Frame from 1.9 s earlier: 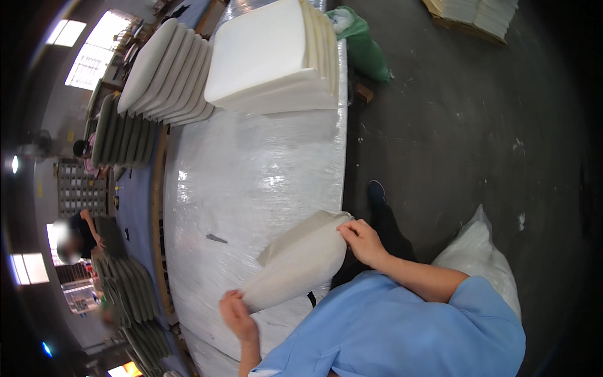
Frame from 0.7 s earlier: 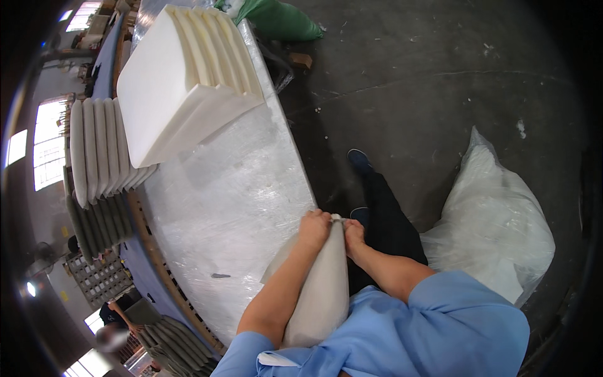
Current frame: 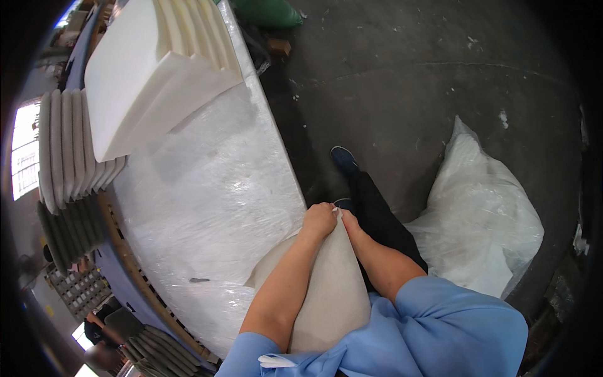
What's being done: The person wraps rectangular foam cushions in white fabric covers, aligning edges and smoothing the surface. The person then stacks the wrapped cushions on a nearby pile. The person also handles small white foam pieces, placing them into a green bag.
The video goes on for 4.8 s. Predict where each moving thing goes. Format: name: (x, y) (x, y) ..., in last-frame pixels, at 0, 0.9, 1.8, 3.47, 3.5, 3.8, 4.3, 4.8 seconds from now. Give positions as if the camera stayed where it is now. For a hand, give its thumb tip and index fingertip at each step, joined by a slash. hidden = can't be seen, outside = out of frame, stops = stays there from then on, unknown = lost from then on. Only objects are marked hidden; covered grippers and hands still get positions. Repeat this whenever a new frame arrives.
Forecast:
beige fabric-covered cushion: (332, 287) (326, 284) (330, 285) (320, 285) (322, 285) (332, 286) (320, 281) (301, 290)
left hand: (338, 210)/(331, 210) (333, 208)/(327, 209) (328, 205)/(327, 204) (333, 208)/(321, 198) (333, 210)/(322, 203) (332, 209)/(328, 208) (315, 212)/(311, 202) (242, 332)/(251, 327)
right hand: (333, 204)/(325, 211) (330, 200)/(328, 209) (329, 209)/(328, 213) (345, 199)/(340, 212) (344, 199)/(343, 214) (338, 208)/(345, 212) (342, 196)/(344, 205) (343, 251)/(330, 256)

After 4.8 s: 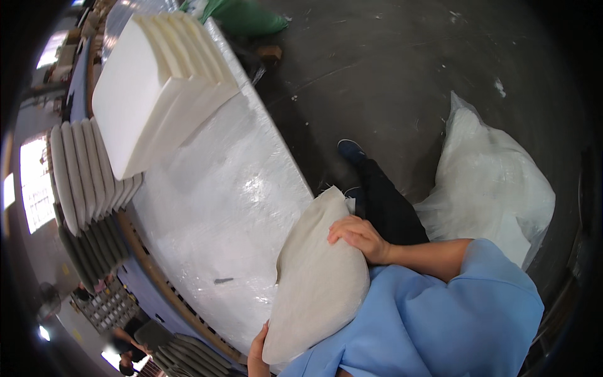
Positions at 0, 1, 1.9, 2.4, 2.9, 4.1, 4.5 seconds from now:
beige fabric-covered cushion: (316, 275) (277, 301) (287, 277) (221, 314) (223, 308) (248, 302) (241, 303)
left hand: (267, 324)/(276, 320) (235, 334)/(241, 323) (248, 329)/(245, 318) (226, 353)/(231, 340) (224, 302)/(207, 303) (189, 328)/(186, 309) (199, 328)/(196, 316)
right hand: (346, 231)/(336, 238) (305, 250)/(295, 250) (319, 220)/(327, 225) (249, 255)/(256, 253) (216, 282)/(220, 278) (198, 312)/(176, 301) (184, 306)/(186, 306)

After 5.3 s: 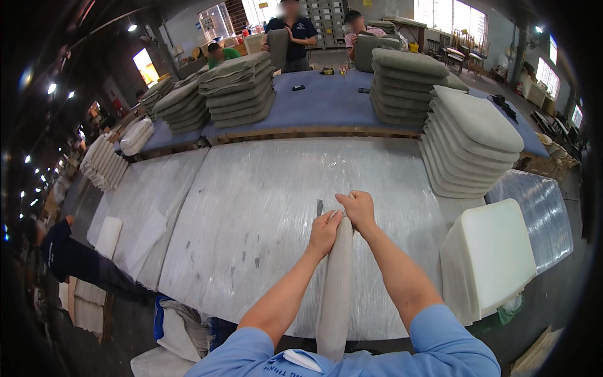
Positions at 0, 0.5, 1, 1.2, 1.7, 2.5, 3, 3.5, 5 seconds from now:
beige fabric-covered cushion: (336, 285) (336, 282) (333, 281) (332, 278) (334, 281) (333, 286) (320, 279) (308, 301) (329, 295)
left hand: (339, 212)/(343, 222) (334, 212)/(340, 213) (320, 209)/(322, 211) (328, 192)/(326, 201) (341, 193)/(335, 202) (350, 212)/(344, 212) (329, 208)/(331, 212) (249, 286)/(262, 286) (313, 247)/(301, 231)
right hand: (338, 195)/(352, 208) (342, 192)/(345, 204) (348, 209)/(339, 210) (344, 209)/(336, 216) (348, 211)/(341, 220) (340, 185)/(348, 204) (344, 190)/(342, 205) (373, 292)/(362, 298) (328, 214)/(322, 209)

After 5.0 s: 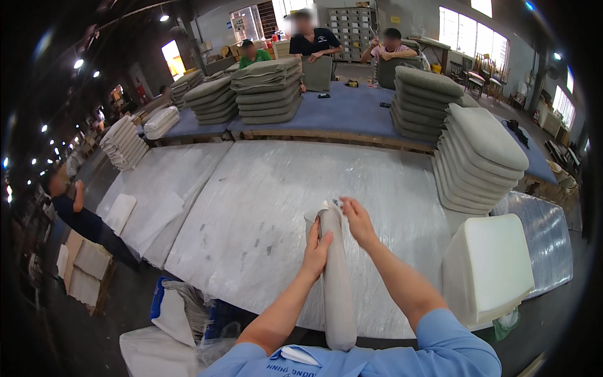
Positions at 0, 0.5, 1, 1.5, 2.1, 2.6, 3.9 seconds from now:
beige fabric-covered cushion: (336, 280) (342, 275) (336, 273) (337, 267) (339, 269) (339, 269) (330, 267)
left hand: (327, 231)/(317, 218) (322, 225)/(308, 211) (313, 206)/(316, 207) (312, 195)/(312, 203) (319, 197)/(320, 201) (324, 207)/(325, 211) (320, 205)/(322, 201)
right hand: (343, 203)/(338, 199) (340, 188)/(333, 195) (343, 199)/(334, 202) (340, 200)/(330, 212) (347, 203)/(338, 214) (349, 203)/(339, 215) (338, 194)/(340, 205)

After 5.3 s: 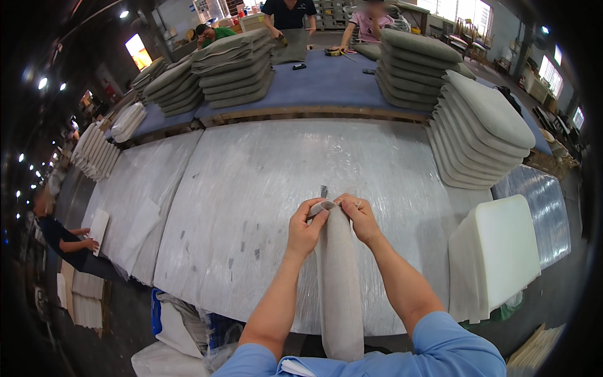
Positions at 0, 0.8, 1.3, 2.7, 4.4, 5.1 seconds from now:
beige fabric-covered cushion: (340, 283) (339, 282) (331, 274) (337, 278) (300, 289) (322, 309)
left hand: (324, 210)/(324, 202) (310, 206)/(312, 206) (300, 187)/(305, 196) (321, 204)/(323, 201) (246, 213)/(257, 219) (252, 323)/(263, 319)
right hand: (342, 199)/(334, 208) (340, 196)/(328, 203) (336, 195)/(329, 204) (340, 195)/(333, 205) (365, 253)/(365, 258) (392, 270)/(385, 264)

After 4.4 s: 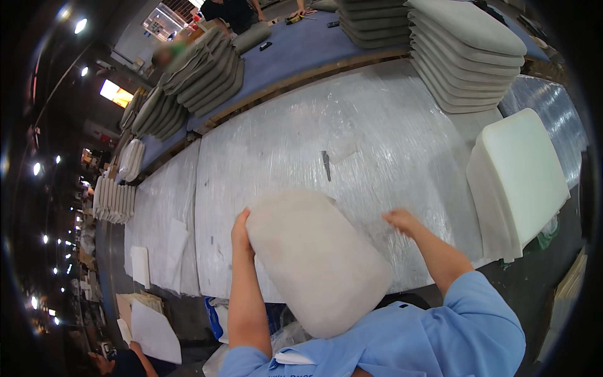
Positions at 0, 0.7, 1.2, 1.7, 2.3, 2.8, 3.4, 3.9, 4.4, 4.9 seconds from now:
beige fabric-covered cushion: (318, 262) (341, 277) (380, 262) (381, 271) (390, 289) (389, 287) (383, 288) stops
left hand: (246, 207)/(259, 209) (283, 306)/(294, 299) (297, 274)/(310, 269) (302, 285)/(320, 283) (357, 264)/(352, 254) (361, 246)/(357, 236) (348, 250)/(341, 253) (343, 244)/(339, 252) (336, 252)/(331, 257) (332, 253)/(328, 255)
right hand: (375, 209)/(378, 213) (398, 224)/(392, 217) (455, 218)/(441, 217) (456, 219)/(440, 232) (400, 234)/(396, 220) (401, 222)/(398, 219) (396, 222)/(399, 226) (396, 217)/(398, 219) (407, 219)/(410, 220) (403, 215)/(405, 216)

